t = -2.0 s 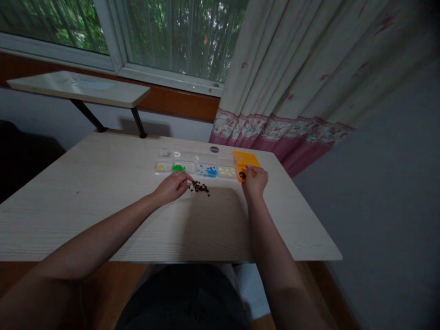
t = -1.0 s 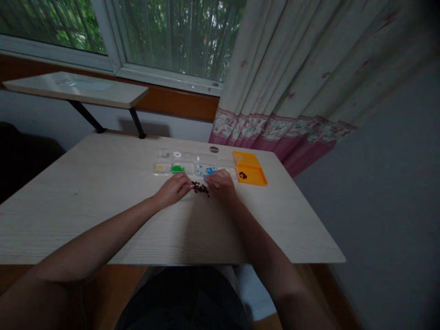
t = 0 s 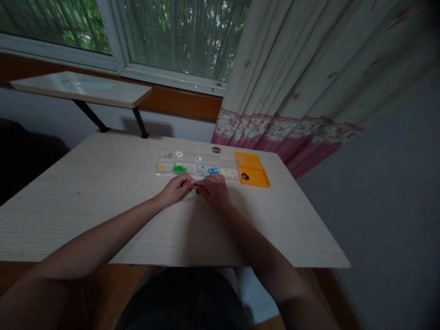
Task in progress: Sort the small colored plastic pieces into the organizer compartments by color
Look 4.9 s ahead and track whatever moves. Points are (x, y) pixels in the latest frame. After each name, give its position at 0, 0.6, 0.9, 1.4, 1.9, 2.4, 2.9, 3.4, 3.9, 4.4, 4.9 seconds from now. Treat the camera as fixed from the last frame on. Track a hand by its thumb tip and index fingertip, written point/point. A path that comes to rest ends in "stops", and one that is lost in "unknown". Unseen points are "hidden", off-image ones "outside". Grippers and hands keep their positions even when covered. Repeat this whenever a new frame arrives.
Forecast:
small tweezers: (203, 188) (212, 182) (250, 174) (254, 172) (252, 171) (202, 187) (202, 188) (253, 170) (256, 170) (230, 173) (222, 176)
dark brown bead: (195, 183) (204, 179) (243, 174) hidden hidden hidden hidden hidden hidden hidden hidden
dark brown bead: hidden hidden hidden hidden hidden (194, 183) (194, 184) (245, 174) hidden hidden hidden
left hand: (194, 182)/(192, 187) (193, 180)/(194, 184) (191, 178)/(192, 181) (189, 178)/(191, 179) (190, 189)/(191, 188) (194, 182)/(192, 186) (194, 183)/(194, 189) (194, 186)/(196, 189) (194, 185)/(196, 188) (195, 193)/(200, 189) (197, 196)/(198, 194)
right hand: (196, 186)/(195, 184) (206, 180)/(206, 180) (247, 170)/(246, 171) (254, 168)/(251, 167) (250, 167)/(247, 166) (197, 188)/(194, 181) (197, 187)/(194, 185) (252, 166)/(250, 165) (257, 167)/(254, 166) (227, 170)/(224, 168) (218, 173)/(215, 172)

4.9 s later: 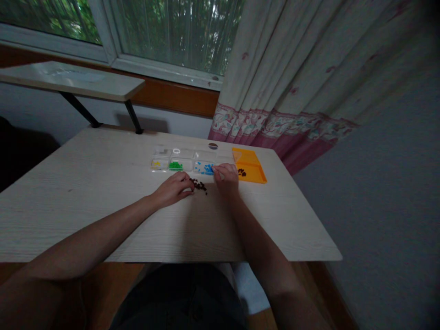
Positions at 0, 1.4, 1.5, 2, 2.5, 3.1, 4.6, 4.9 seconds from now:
small tweezers: (219, 172) (205, 182) (219, 172) (249, 171) (248, 167) (220, 173) (200, 182) (200, 183)
dark brown bead: hidden (195, 177) (212, 169) (241, 171) hidden hidden hidden hidden
left hand: (194, 193)/(195, 191) (190, 176)/(192, 181) (189, 176)/(193, 178) (190, 179)/(193, 179) (192, 189)/(198, 183) (197, 190)/(198, 186) (191, 175)/(189, 181) (191, 175)/(190, 180)
right hand: (215, 169)/(212, 168) (198, 178)/(196, 177) (213, 169)/(212, 169) (246, 168)/(246, 170) (245, 161)/(241, 162) (215, 169)/(213, 170) (194, 180)/(191, 177) (193, 181)/(191, 178)

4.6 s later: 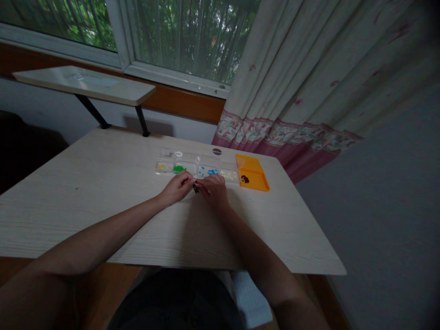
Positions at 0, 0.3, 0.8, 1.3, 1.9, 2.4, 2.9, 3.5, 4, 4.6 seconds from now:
small tweezers: (203, 187) (203, 188) (203, 187) (231, 173) (251, 177) (245, 174) (224, 178) (222, 178) (205, 187) (204, 188)
dark brown bead: (194, 181) (194, 181) (194, 182) (224, 169) (244, 178) hidden hidden hidden hidden hidden
left hand: (195, 179)/(193, 185) (195, 180)/(193, 184) (195, 180)/(193, 185) (193, 180)/(192, 184) (194, 182)/(192, 185) (197, 189)/(198, 186) (197, 195)/(199, 190) (197, 189)/(196, 190) (193, 178)/(192, 183) (195, 180)/(194, 185)
right hand: (197, 185)/(195, 181) (197, 185)/(194, 182) (196, 185)/(196, 183) (226, 171)/(225, 169) (250, 174)/(249, 175) (244, 169)/(240, 168) (219, 174)/(217, 175) (217, 175)/(214, 176) (197, 187)/(195, 180) (198, 186)/(197, 185)

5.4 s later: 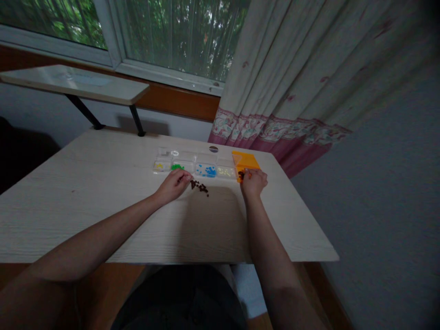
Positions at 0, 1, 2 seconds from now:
small tweezers: (247, 173) (218, 175) (201, 188)
left hand: (190, 177)/(193, 178) (194, 189)/(192, 189) (193, 178)/(192, 177)
right hand: (248, 171)/(246, 171) (214, 173)/(211, 174) (195, 186)/(192, 183)

